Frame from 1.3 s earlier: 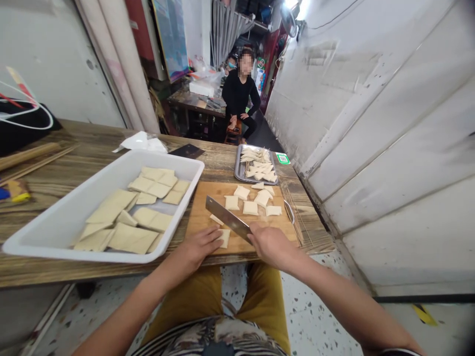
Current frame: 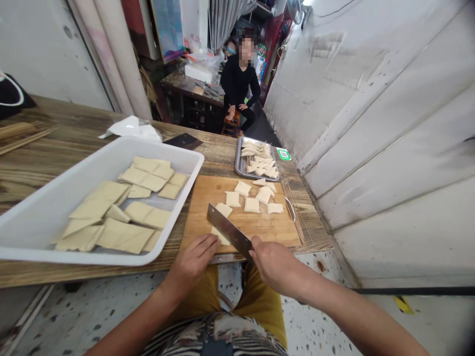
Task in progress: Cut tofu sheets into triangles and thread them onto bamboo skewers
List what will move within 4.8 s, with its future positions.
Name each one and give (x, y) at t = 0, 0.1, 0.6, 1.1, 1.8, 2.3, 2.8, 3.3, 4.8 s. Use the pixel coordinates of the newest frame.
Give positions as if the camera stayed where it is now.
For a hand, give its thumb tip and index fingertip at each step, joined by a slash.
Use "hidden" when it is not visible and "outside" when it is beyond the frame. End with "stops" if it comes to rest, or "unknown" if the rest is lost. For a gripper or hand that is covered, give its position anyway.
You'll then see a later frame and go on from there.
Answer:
steel cleaver: (229, 229) (229, 229) (222, 226) (253, 218) (271, 227) (276, 227) (277, 226) (282, 225) (245, 227)
small tofu square: (220, 234) (220, 234) (220, 232) (220, 233) (230, 223) (241, 214) (242, 216) (252, 193) hidden
small tofu square: (223, 210) (223, 210) (223, 210) (223, 210) (223, 210) (223, 210) (223, 210) (223, 210) (242, 234)
left hand: (210, 253)/(223, 244) (211, 254)/(223, 244) (210, 253)/(223, 243) (224, 242)/(218, 221) (221, 231)/(227, 225) (236, 222)/(239, 217) (245, 223)/(241, 214) (256, 197)/(252, 190) (232, 248)/(241, 240)
right hand: (253, 252)/(254, 252) (253, 252)/(253, 252) (250, 255)/(246, 249) (271, 243)/(271, 244) (284, 249)/(282, 254) (286, 246)/(285, 252) (286, 245)/(288, 252) (288, 244)/(290, 251) (269, 246)/(270, 245)

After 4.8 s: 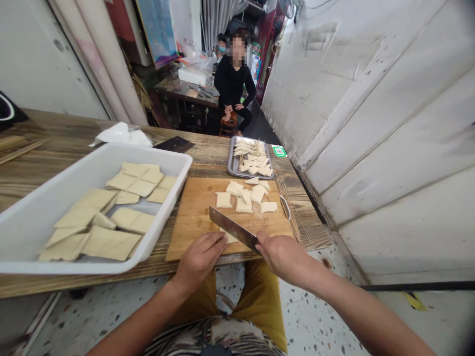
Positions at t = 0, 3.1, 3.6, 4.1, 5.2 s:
steel cleaver: (235, 228) (268, 223) (268, 223) (267, 219) (236, 227)
rectangular tofu sheet: (131, 184) (135, 184) (128, 186) (224, 221) (217, 229)
left hand: (222, 250)/(230, 242) (150, 191)/(134, 170) (132, 179)/(130, 167) (215, 211)/(211, 206) (216, 242)/(219, 230)
right hand: (259, 246)/(261, 245) (273, 243)/(272, 248) (274, 244)/(273, 248) (276, 242)/(275, 248) (254, 247)/(253, 245)

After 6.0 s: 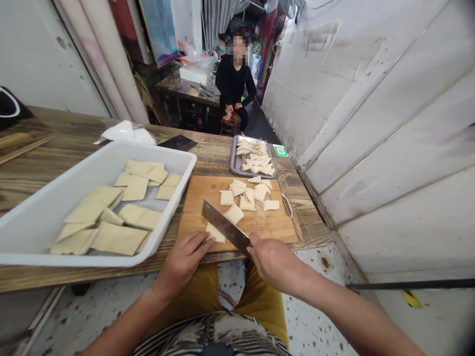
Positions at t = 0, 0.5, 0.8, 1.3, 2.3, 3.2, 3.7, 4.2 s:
steel cleaver: (226, 226) (224, 229) (224, 229) (226, 229) (226, 231) (240, 212) (263, 222) (270, 223)
rectangular tofu sheet: (216, 231) (214, 234) (214, 234) (213, 233) (213, 234) (214, 231) (219, 219) (220, 184)
left hand: (202, 251)/(217, 240) (203, 249)/(216, 240) (203, 249)/(215, 240) (203, 250)/(215, 240) (204, 249)/(216, 240) (207, 243)/(213, 229) (219, 221)/(217, 214) (223, 182)/(216, 181)
right hand: (251, 249)/(252, 249) (248, 249)/(249, 249) (247, 251)/(247, 250) (249, 252)/(249, 253) (249, 254)/(249, 254) (256, 239)/(256, 238) (273, 241)/(271, 246) (277, 242)/(278, 249)

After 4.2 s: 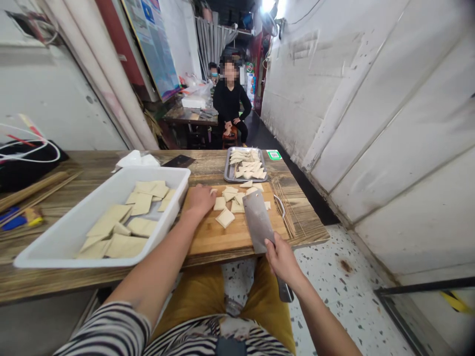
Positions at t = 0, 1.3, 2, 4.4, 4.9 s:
steel cleaver: (259, 222) (223, 226) (224, 226) (264, 220) (264, 220)
small tofu square: (225, 219) (215, 231) (215, 231) hidden hidden
left hand: (216, 189)/(211, 190) (209, 245)/(216, 236) (209, 245)/(216, 236) unknown
right hand: (266, 240)/(269, 246) (243, 243)/(245, 243) (245, 240)/(248, 240) (267, 238)/(271, 246) (267, 238)/(272, 242)

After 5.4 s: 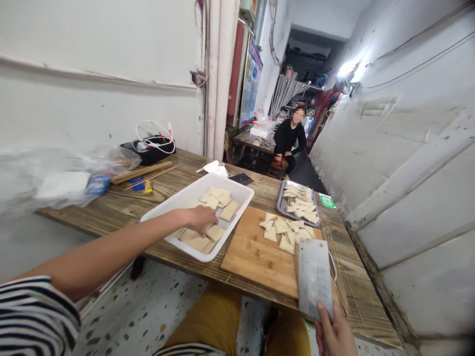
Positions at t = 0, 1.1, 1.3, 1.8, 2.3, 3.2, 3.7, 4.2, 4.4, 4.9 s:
steel cleaver: (315, 279) (296, 260) (279, 259) (272, 256) (270, 256) (262, 259) stops
rectangular tofu sheet: (213, 230) (266, 253) (260, 254) (259, 255) (259, 258) (253, 264) stops
left hand: (203, 236)/(217, 226) (265, 257)/(265, 251) (255, 269)/(258, 258) (254, 270)/(259, 259) (255, 270)/(258, 261) (237, 277)/(251, 271) stops
right hand: (316, 302)/(319, 311) (312, 292)/(310, 295) (299, 288)/(300, 291) (293, 279)/(295, 279) (293, 277)/(295, 276) (285, 287)/(287, 288) stops

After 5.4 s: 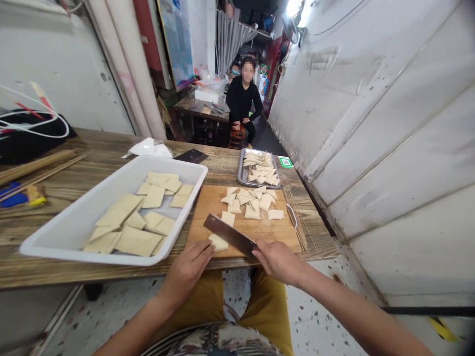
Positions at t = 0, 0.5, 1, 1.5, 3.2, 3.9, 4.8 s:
steel cleaver: (231, 235) (258, 224) (270, 228) (272, 231) (263, 228) (241, 232) (239, 233)
small tofu square: (228, 219) (228, 219) (228, 219) (228, 219) (230, 232) stops
left hand: (209, 256)/(217, 248) (226, 242)/(227, 231) (225, 237)/(225, 234) (222, 254)/(228, 243) (234, 238)/(231, 220) (223, 248)/(229, 240) (223, 248)/(229, 241)
right hand: (256, 251)/(258, 250) (273, 246)/(272, 245) (279, 249)/(279, 256) (279, 252)/(280, 259) (275, 250)/(275, 255) (264, 250)/(265, 250) (263, 251)/(263, 250)

